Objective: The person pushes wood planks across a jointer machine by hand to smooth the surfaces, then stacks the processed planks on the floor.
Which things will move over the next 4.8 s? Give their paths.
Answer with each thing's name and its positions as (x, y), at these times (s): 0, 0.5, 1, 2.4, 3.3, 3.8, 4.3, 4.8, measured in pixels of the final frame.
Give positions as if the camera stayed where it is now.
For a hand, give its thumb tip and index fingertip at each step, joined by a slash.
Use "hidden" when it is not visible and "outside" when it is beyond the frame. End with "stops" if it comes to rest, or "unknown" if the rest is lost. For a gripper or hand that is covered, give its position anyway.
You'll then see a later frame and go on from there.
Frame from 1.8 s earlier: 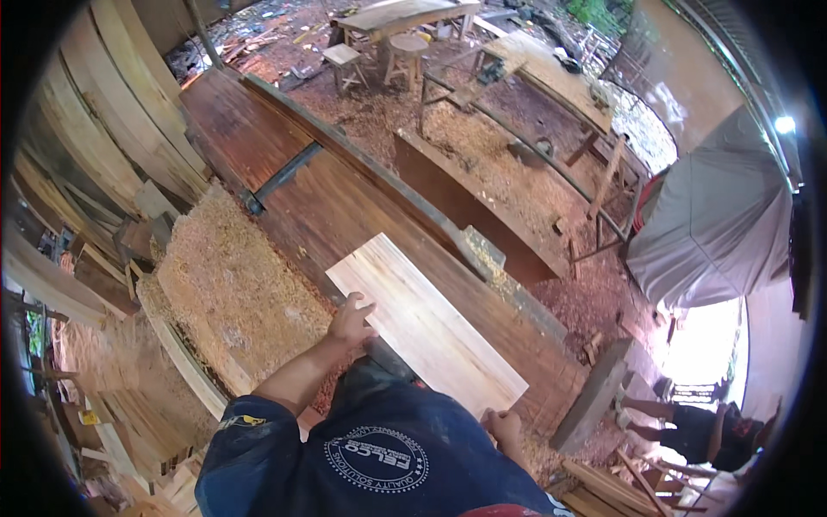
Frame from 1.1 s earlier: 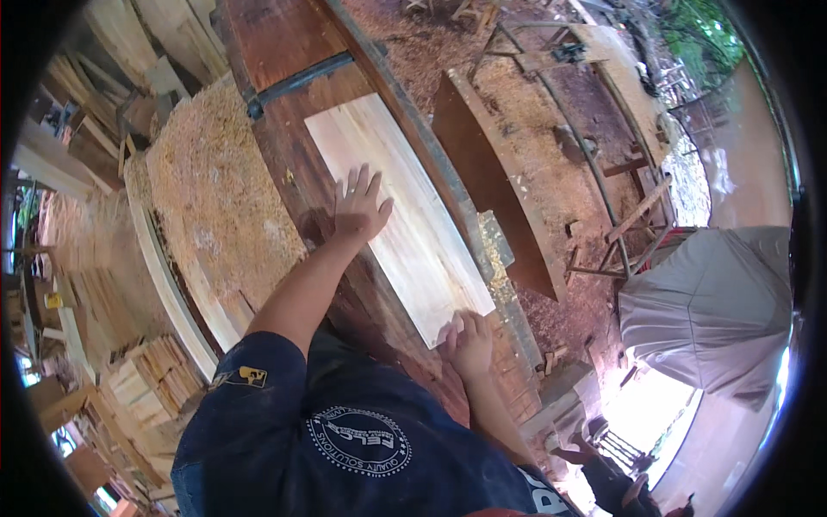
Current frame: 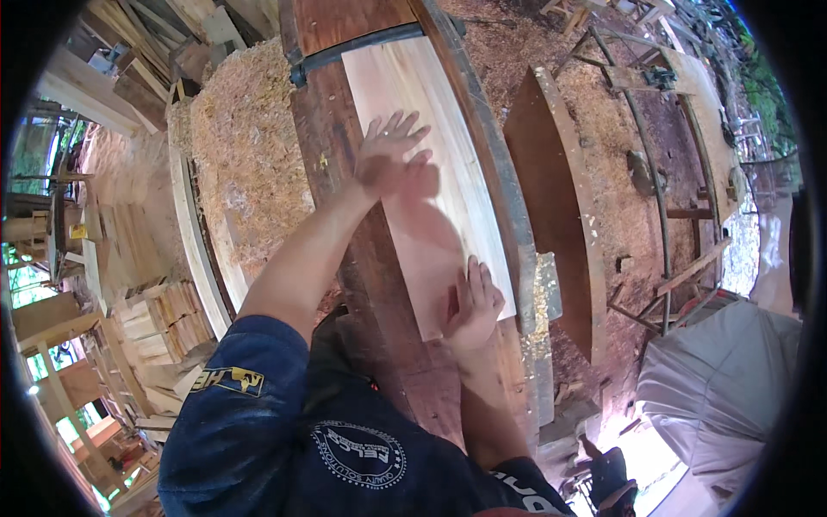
pale wooden plank: (433, 181) (425, 160) (427, 145) (415, 94) (396, 54) (384, 28) (380, 9) (379, 8)
left hand: (428, 152)/(427, 123) (423, 129)/(422, 103) (426, 119)/(424, 95) (409, 60)/(414, 47) (391, 20)/(399, 13) outside outside outside
right hand: (449, 292)/(463, 268) (443, 269)/(453, 244) (445, 255)/(458, 232) (427, 193)/(449, 170) (410, 126)/(431, 106) (393, 77)/(415, 60) (388, 56)/(407, 39) (385, 42)/(401, 28)

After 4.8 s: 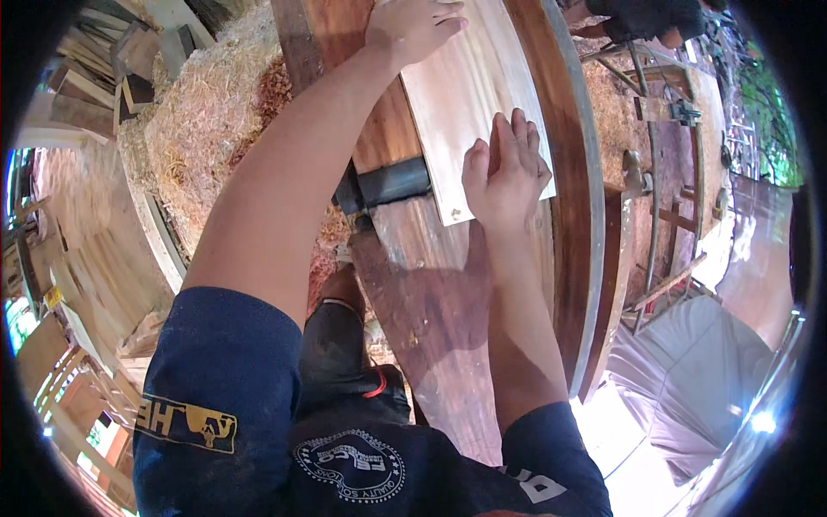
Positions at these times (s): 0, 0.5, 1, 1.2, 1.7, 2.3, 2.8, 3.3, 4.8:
pale wooden plank: (468, 54) (463, 37) (453, 16) (451, 13) outside outside outside (344, 43) (475, 381)
left hand: (460, 21)/(460, 3) outside outside outside (292, 81)/(305, 86) (319, 85)/(326, 90) (247, 145)/(240, 131) (319, 192)/(288, 145) (439, 404)/(472, 413)
right hand: (483, 142)/(504, 114) (477, 108)/(498, 82) (472, 80)/(493, 56) (473, 79)/(493, 57) (332, 68)/(349, 38) (361, 65)/(365, 42) (218, 72)/(270, 70) (356, 220)/(377, 154) (467, 436)/(460, 432)

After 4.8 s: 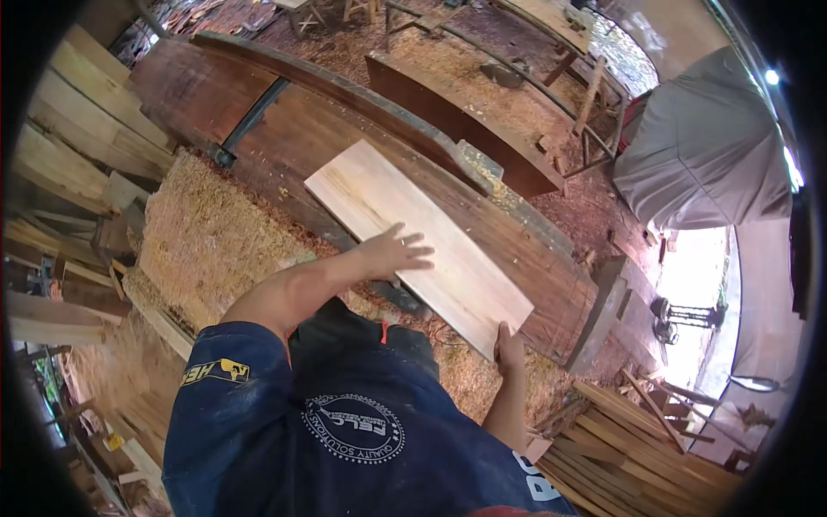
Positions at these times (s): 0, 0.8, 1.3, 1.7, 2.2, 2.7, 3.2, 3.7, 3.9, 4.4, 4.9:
pale wooden plank: (420, 246) (385, 179) (351, 154) (341, 153) (331, 143) (321, 135) (308, 128) (292, 115) (285, 110) (271, 100) (255, 98)
left hand: (394, 278)/(431, 264) (363, 157)/(350, 135) (329, 133)/(313, 112) unknown
right hand: (498, 326)/(494, 332) (457, 232)/(461, 207) (415, 204)/(419, 182) (408, 199)/(411, 178) (397, 192)/(399, 171) (385, 184)/(388, 163) (368, 173)/(372, 152) (343, 156)/(348, 135) (337, 151)/(340, 130) (314, 134)/(318, 114) (287, 116)/(294, 98)

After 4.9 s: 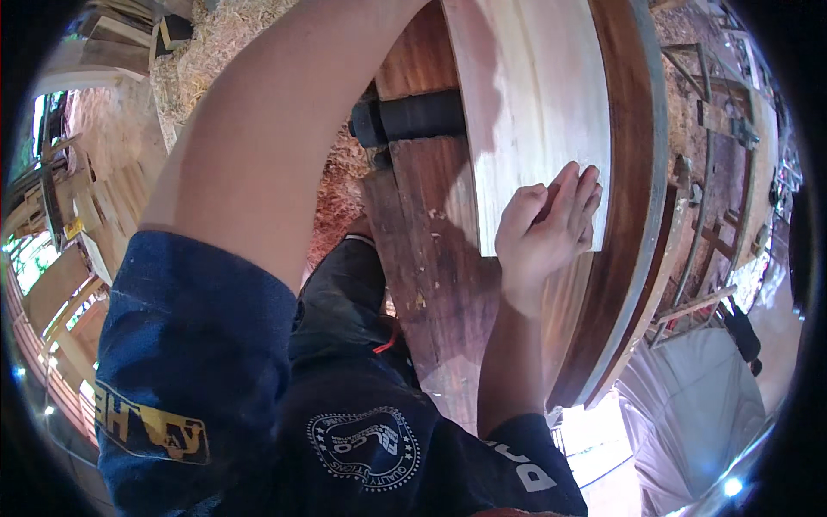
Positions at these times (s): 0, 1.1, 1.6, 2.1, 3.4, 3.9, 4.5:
pale wooden plank: (532, 58) outside outside outside (301, 84) (340, 398) outside
left hand: outside outside outside outside (304, 112)/(356, 129) (343, 242)/(401, 264) outside
right hand: (547, 189)/(584, 167) (532, 91)/(559, 67) (537, 64)/(572, 44) (512, 13)/outside (222, 238)/(280, 229) (312, 507)/(331, 491) outside

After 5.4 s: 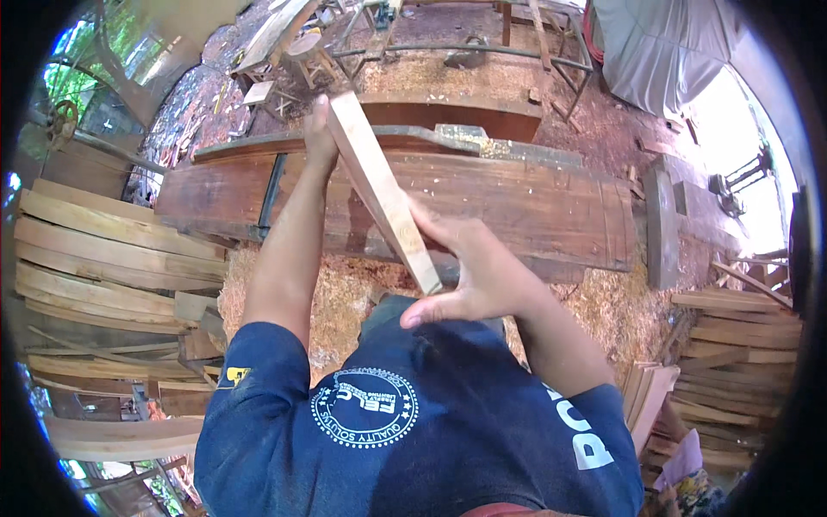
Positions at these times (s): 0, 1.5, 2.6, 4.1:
pale wooden plank: (377, 187) (422, 189) (360, 179) (340, 176)
left hand: (319, 97)/(342, 111) (399, 191)/(380, 179) (334, 180)/(314, 174) (319, 172)/(301, 168)
right hand: (407, 328)/(400, 180) (534, 200)/(533, 191) (431, 200)/(425, 180) (406, 194)/(400, 175)

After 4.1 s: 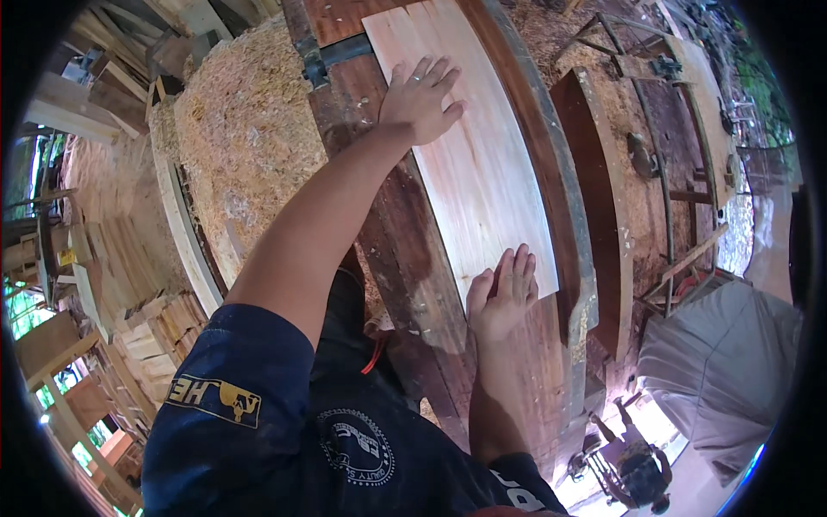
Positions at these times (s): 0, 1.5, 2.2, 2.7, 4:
pale wooden plank: (473, 145) (428, 40) (409, 10) outside outside
left hand: (463, 100)/(454, 61) (413, 3)/outside outside outside outside
right hand: (489, 270)/(512, 246) (448, 132)/(470, 111) (424, 81)/(446, 63) (400, 58)/(432, 40) outside

